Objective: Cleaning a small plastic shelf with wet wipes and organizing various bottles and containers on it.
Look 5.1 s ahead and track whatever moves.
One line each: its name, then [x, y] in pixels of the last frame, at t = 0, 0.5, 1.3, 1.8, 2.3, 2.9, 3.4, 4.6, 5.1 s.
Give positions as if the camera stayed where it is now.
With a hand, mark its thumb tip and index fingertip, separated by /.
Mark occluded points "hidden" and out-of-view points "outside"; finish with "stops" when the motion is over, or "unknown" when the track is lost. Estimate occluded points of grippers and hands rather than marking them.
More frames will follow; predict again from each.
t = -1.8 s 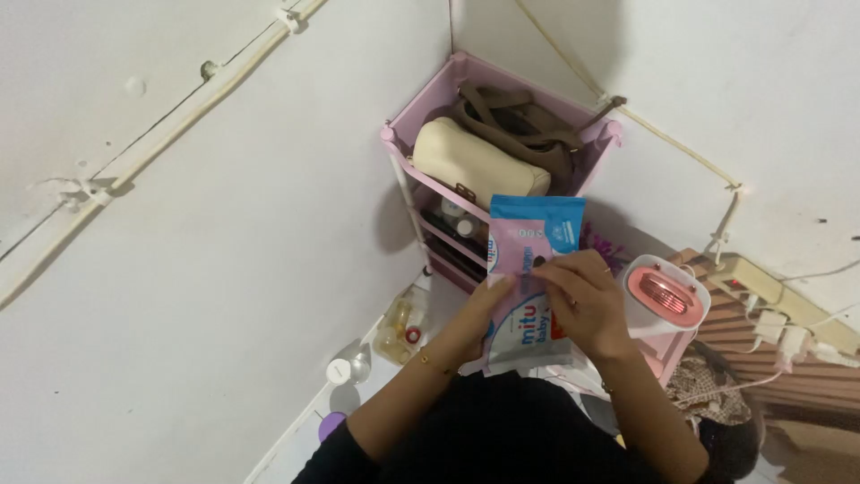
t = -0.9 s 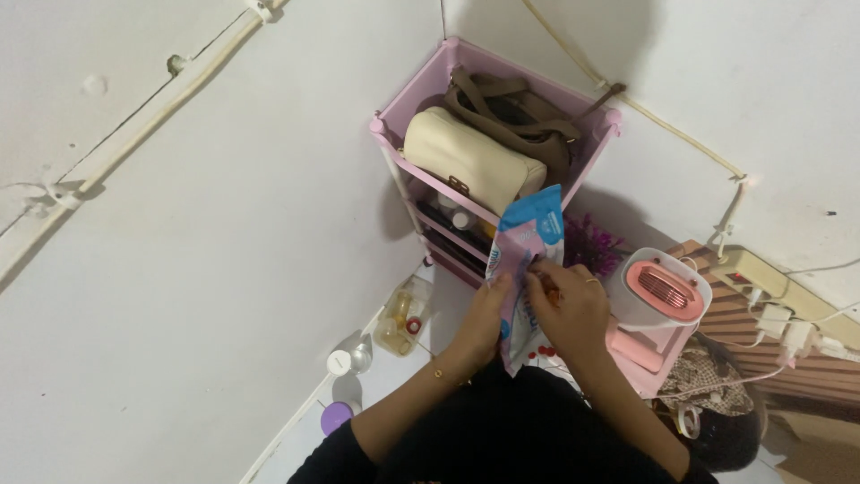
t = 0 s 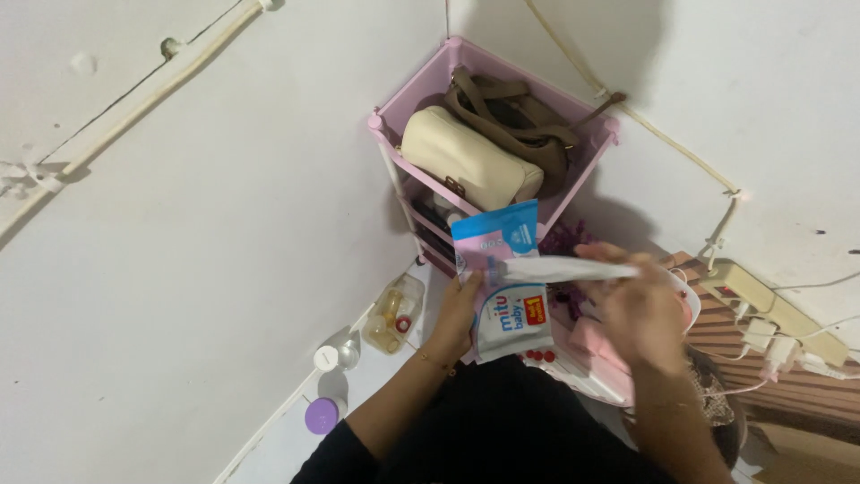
blue and pink wet wipes pack: [503, 282] [529, 276] [525, 266] [520, 281] [514, 293] [514, 297] [493, 277] [488, 347] [462, 322]
white wet wipe: [564, 270] hidden hidden [527, 290] [521, 290] [527, 294] [554, 319] [552, 294] [545, 281]
left hand: [478, 271]/[490, 268] [502, 281]/[509, 273] [510, 283]/[509, 261] [503, 282]/[507, 270] [513, 271]/[505, 257] [515, 285]/[502, 259] [482, 273]/[477, 258] [487, 354]/[485, 323] [526, 300]/[532, 282]
right hand: [638, 255]/[621, 260] [570, 258]/[563, 249] [530, 277]/[533, 269] [543, 291]/[538, 295] [536, 295]/[533, 302] [525, 293]/[528, 293] [599, 310]/[589, 299] [562, 318]/[572, 258] [561, 276]/[558, 273]

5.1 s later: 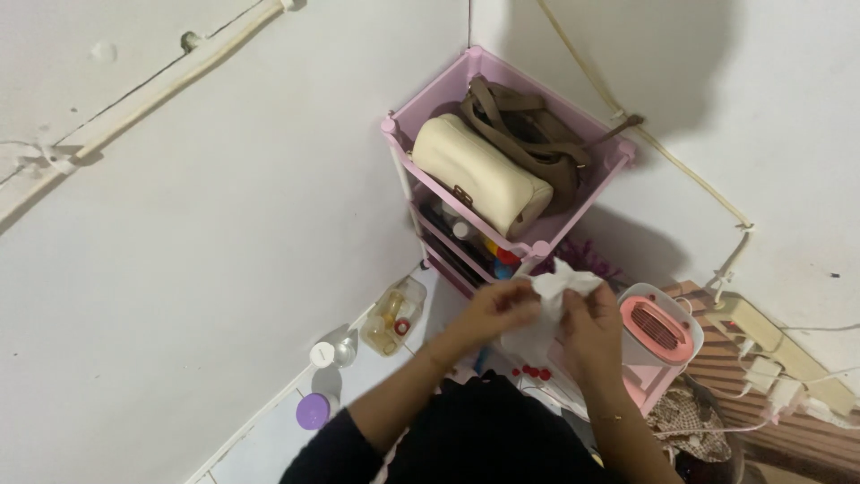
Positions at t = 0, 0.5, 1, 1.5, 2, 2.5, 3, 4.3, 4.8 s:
white wet wipe: [554, 296] [570, 334] [559, 328] [562, 278] [555, 176] [515, 215] [509, 246] [479, 164] [490, 149]
cream handbag: [480, 172] [491, 174] [527, 115] [432, 232] [385, 282] [396, 258] [368, 288] [386, 367] [382, 355]
brown handbag: [531, 133] [531, 133] [531, 133] [531, 133] [508, 148] [415, 86] [375, 205] [347, 342] [348, 316]
left hand: [534, 313]/[540, 295] [469, 193]/[510, 153] [490, 144]/[507, 106] [403, 246]/[412, 229] [373, 282]/[370, 251] [394, 305]/[403, 270] [377, 300]/[378, 282] [381, 384]/[368, 381] [375, 371]/[361, 368]
right hand: [570, 292]/[567, 288] [594, 318]/[597, 305] [591, 318]/[596, 301] [597, 242]/[580, 230] [546, 182]/[558, 172] [501, 223]/[507, 207] [523, 223]/[523, 182] [464, 193]/[453, 165] [471, 166]/[480, 144]

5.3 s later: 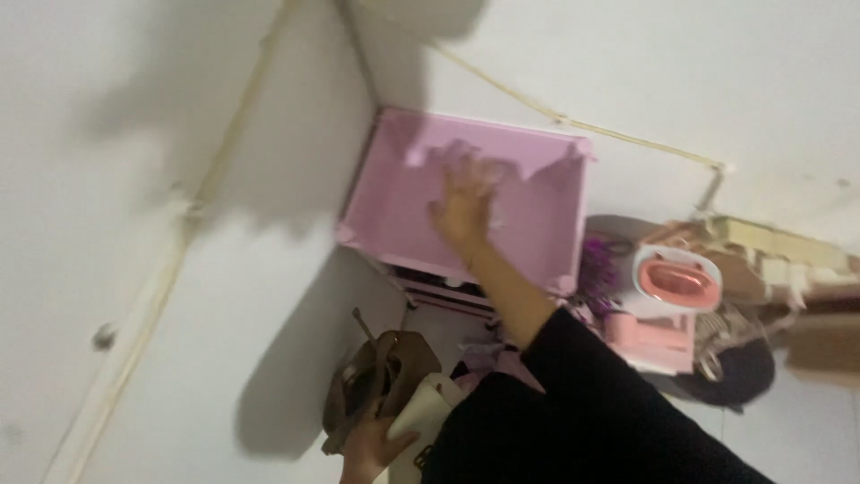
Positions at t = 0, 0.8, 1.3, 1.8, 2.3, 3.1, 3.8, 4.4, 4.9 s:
white wet wipe: [473, 175] [503, 182] [503, 182] [503, 182] [503, 182] [503, 182] [458, 194] [463, 189] [536, 203]
cream handbag: [423, 423] [473, 411] [523, 375] [580, 248] [576, 238] [578, 272] [592, 306] stops
brown handbag: [379, 387] [488, 346] [769, 253] [716, 232] [719, 240] [704, 259] stops
left hand: [416, 433]/[401, 425] [482, 448]/[479, 415] [536, 407]/[518, 375] [606, 251]/[594, 246] [590, 247]/[570, 216] [593, 341]/[605, 316] [417, 232]/[413, 231] [437, 257]/[431, 259] [436, 251]/[430, 255]
right hand: [432, 203]/[447, 154] [544, 370]/[543, 357] [794, 315]/[853, 322] [730, 283]/[771, 274] [714, 292]/[796, 269] [734, 310]/[834, 321] [428, 213]/[443, 180] [433, 204]/[435, 176] [505, 198]/[537, 176]

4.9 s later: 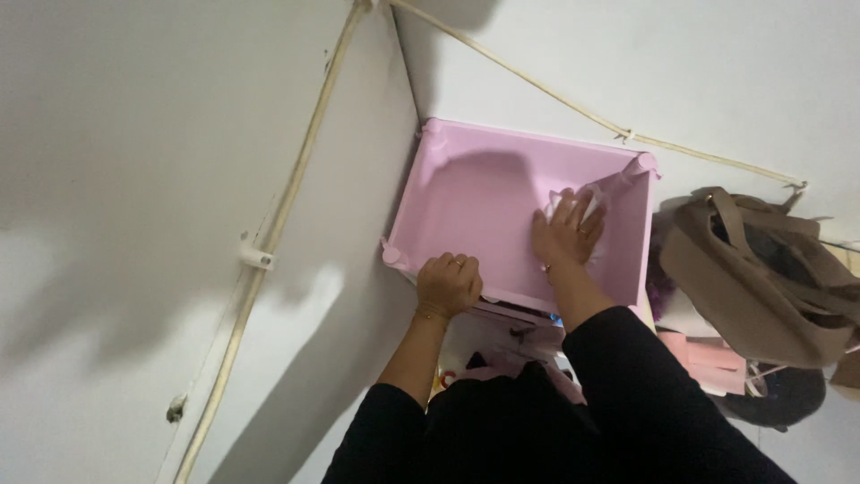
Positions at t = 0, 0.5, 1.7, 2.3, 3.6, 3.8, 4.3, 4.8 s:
white wet wipe: [570, 215] [547, 269] [601, 271] [523, 309] [530, 199] [567, 209] [566, 264] [557, 199]
left hand: [473, 270]/[467, 275] [475, 272]/[469, 271] [469, 272]/[474, 289] [510, 289]/[526, 296] [566, 219]/[537, 189] [601, 232]/[587, 211] [585, 307]/[590, 289] [583, 230]/[579, 202]
right hand: [539, 211]/[571, 188] [509, 287]/[521, 269] [595, 284]/[585, 279] [544, 315]/[538, 301] [594, 293]/[620, 238] [592, 296]/[613, 241] [594, 296]/[608, 249] [605, 296]/[613, 257]

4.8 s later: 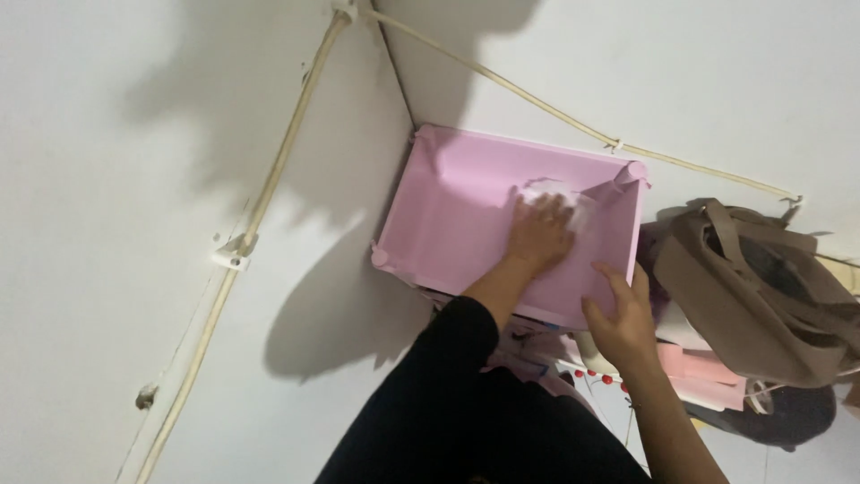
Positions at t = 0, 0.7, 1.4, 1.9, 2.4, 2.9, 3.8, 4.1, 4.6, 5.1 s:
white wet wipe: [554, 203] [447, 208] [457, 195] [558, 219] [436, 203] [438, 208] [441, 218] [454, 179] [442, 129] [567, 160]
left hand: [575, 234]/[573, 207] [480, 242]/[441, 203] [503, 230]/[475, 195] [575, 267]/[580, 237] [465, 242]/[440, 209] [512, 283]/[481, 293] [472, 256]/[440, 219] [479, 198]/[455, 172] [462, 141]/[448, 120] [591, 194]/[581, 154]
right hand: [586, 301]/[597, 263] [589, 301]/[593, 271] [584, 300]/[588, 272] [581, 300]/[585, 272] [586, 297]/[587, 271] [587, 296]/[586, 272] [591, 296]/[591, 273] [591, 297]/[590, 274] stops

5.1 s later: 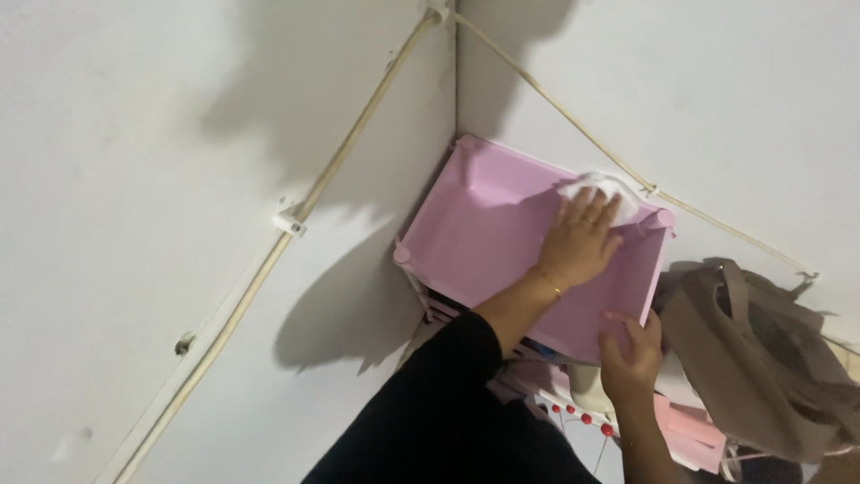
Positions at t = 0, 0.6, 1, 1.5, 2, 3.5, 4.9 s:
white wet wipe: [598, 195] [477, 191] [471, 240] [479, 227] [440, 217] [475, 256] [489, 270]
left hand: [616, 231]/[612, 191] [494, 220]/[477, 188] [494, 274]/[481, 264] [469, 315]/[469, 296] [446, 272]/[450, 243] [449, 261]/[450, 236] [449, 248]/[451, 242]
right hand: [606, 334]/[606, 314] [609, 335]/[609, 314] [594, 329]/[617, 294] [462, 258]/[460, 225] [446, 208]/[458, 186] [449, 290]/[451, 267] [450, 295]/[451, 286]

